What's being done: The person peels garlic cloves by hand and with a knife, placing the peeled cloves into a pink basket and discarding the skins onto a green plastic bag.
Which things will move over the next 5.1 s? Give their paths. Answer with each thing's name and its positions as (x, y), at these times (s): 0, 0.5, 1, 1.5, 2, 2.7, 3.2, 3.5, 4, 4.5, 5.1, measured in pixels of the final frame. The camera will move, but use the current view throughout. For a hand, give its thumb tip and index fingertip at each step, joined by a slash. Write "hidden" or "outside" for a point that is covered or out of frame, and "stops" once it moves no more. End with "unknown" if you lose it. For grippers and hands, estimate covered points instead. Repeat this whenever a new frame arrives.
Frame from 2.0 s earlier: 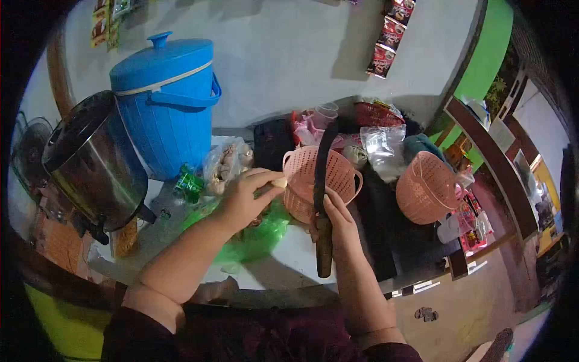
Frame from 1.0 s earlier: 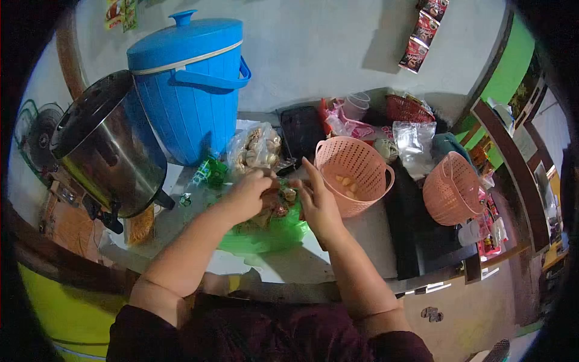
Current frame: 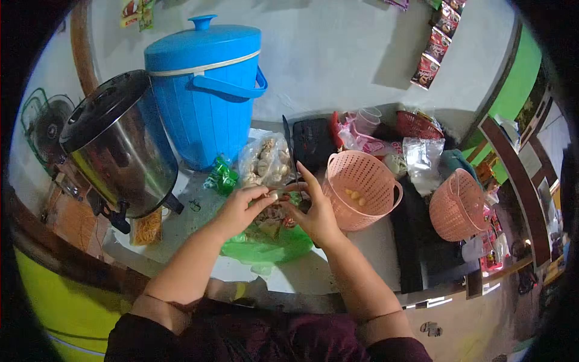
large knife with wooden handle: (295, 174) (297, 186) (280, 194) (295, 202) (307, 194) (273, 203) (266, 210) (269, 208) (268, 212) (277, 207) (279, 206)
garlic clove: (273, 195) (280, 212) (277, 213) (278, 212) (269, 203) (267, 199) (266, 199) (266, 199) (265, 200) (267, 202) (264, 193)
left hand: (274, 200)/(270, 196) (280, 219)/(277, 202) (275, 220)/(275, 218) (275, 218)/(276, 200) (269, 209)/(269, 199) (260, 211)/(266, 198) (262, 213)/(264, 198) (260, 210)/(261, 193) (256, 207)/(266, 197) (262, 208)/(258, 177) (257, 199)/(258, 191)
right hand: (286, 205)/(301, 164) (287, 216)/(299, 180) (282, 224)/(285, 187) (286, 215)/(295, 189) (301, 211)/(313, 186) (283, 224)/(281, 195) (275, 229)/(274, 200) (279, 224)/(274, 200) (277, 229)/(274, 201) (284, 218)/(277, 200) (288, 214)/(282, 210)

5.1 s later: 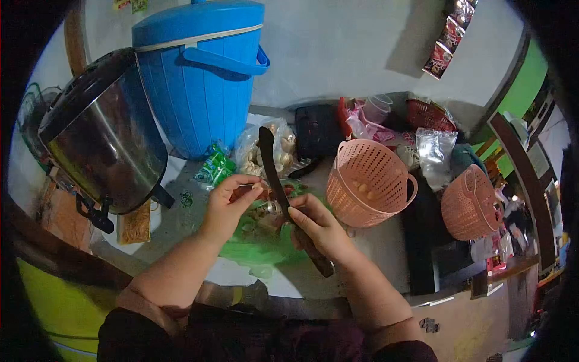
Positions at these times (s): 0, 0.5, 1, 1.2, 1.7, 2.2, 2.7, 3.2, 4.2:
large knife with wooden handle: (282, 201) (282, 194) (277, 197) (273, 202) (269, 207) (267, 207) (267, 208) (287, 191) (270, 210)
garlic clove: (264, 185) (265, 188) (264, 189) (264, 187) (266, 195) (263, 194) (263, 194) (263, 197) (262, 192)
left hand: (257, 191)/(257, 182) (257, 192)/(261, 182) (254, 191)/(258, 183) (256, 193)/(258, 188) (259, 197)/(264, 191) (260, 194)/(267, 188) (260, 196)/(268, 189) (256, 196)/(266, 192) (258, 191)/(268, 186)
right hand: (293, 210)/(286, 205) (290, 214)/(287, 190) (288, 219)/(282, 192) (281, 228)/(280, 192) (280, 230)/(278, 197) (280, 230)/(275, 198) (278, 232)/(274, 202) (294, 209)/(290, 186) (279, 230)/(276, 195)

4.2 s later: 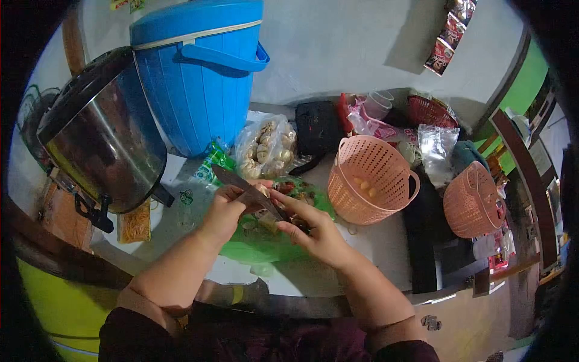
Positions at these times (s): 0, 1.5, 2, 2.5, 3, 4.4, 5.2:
large knife with wooden handle: (271, 207) (267, 208) (268, 206) (283, 197) (295, 191) (277, 202) (283, 198)
garlic clove: (261, 189) (260, 193) (262, 191) (264, 197) (259, 193) (265, 190) (273, 196)
left hand: (258, 189)/(268, 183) (261, 191)/(266, 188) (260, 193)/(265, 189) (258, 192)/(265, 194) (251, 188)/(262, 187) (257, 197)/(258, 184) (263, 200)/(270, 190)
right hand: (280, 228)/(276, 192) (278, 231)/(274, 200) (279, 228)/(275, 200) (291, 213)/(282, 192) (299, 204)/(292, 184) (285, 222)/(282, 187) (291, 212)/(282, 191)

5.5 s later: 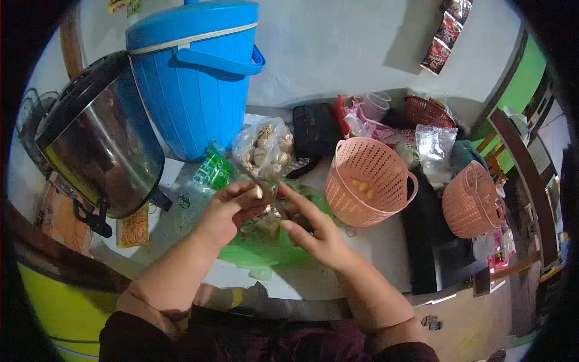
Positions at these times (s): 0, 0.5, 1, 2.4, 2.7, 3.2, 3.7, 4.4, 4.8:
large knife with wooden handle: (274, 201) (260, 213) (258, 211) (273, 207) (279, 201) (262, 210) (261, 210) (280, 203) (299, 198)
garlic clove: (258, 192) (262, 195) (263, 195) (265, 196) (264, 196) (266, 196) (265, 195) (268, 198) (269, 198)
left hand: (250, 193)/(258, 188) (251, 197)/(259, 189) (253, 194)/(259, 190) (253, 202)/(259, 195) (254, 198)/(260, 192) (254, 205)/(262, 191) (257, 205)/(270, 191) (259, 203)/(268, 193) (259, 200)/(269, 193)
right hand: (284, 228)/(284, 188) (273, 235)/(271, 198) (273, 236)/(271, 198) (282, 227)/(273, 200) (287, 223)/(277, 198) (278, 234)/(274, 193) (279, 233)/(273, 196) (288, 217)/(280, 196) (307, 202)/(292, 188)

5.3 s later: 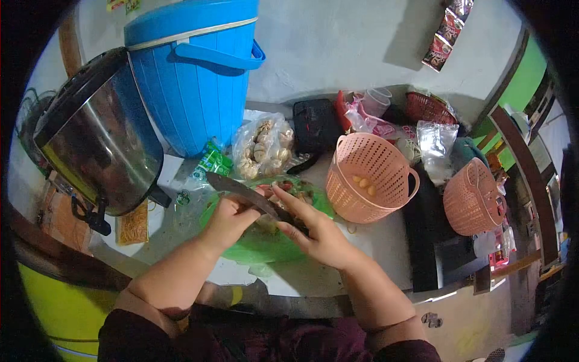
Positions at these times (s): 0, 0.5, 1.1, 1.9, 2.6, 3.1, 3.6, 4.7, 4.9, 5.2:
large knife with wooden handle: (269, 208) (267, 204) (283, 199) (269, 204) (289, 197) (272, 205) (276, 205) (268, 204) stops
left hand: (262, 207)/(271, 194) (262, 207)/(266, 196) (263, 206)/(270, 197) (259, 204)/(269, 195) stops
right hand: (281, 229)/(279, 187) (287, 229)/(278, 192) (292, 213)/(280, 193) (280, 225)/(277, 192) (303, 207)/(280, 195) (287, 229)/(278, 194) (290, 227)/(278, 201) (282, 228)/(278, 191) stops

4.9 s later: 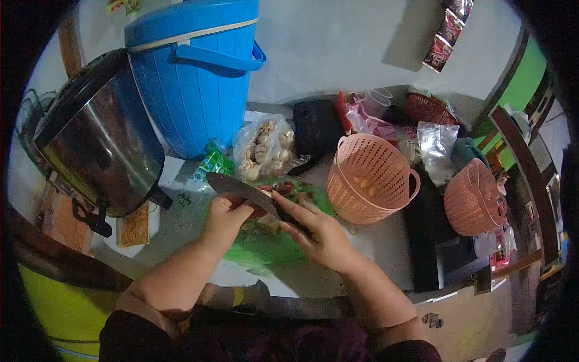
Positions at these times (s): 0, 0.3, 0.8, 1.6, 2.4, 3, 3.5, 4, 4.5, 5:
large knife with wooden handle: (269, 205) (270, 204) (286, 201) (282, 199) (264, 207) (282, 201) (271, 206) (265, 206) (279, 202) (277, 207)
right hand: (285, 229)/(279, 193) (283, 227)/(277, 194) (301, 210)/(277, 201) (292, 216)/(282, 197) (283, 230)/(277, 196) (295, 216)/(282, 201) (285, 230)/(277, 195) (287, 231)/(281, 197) (291, 221)/(279, 201) (288, 228)/(278, 199)

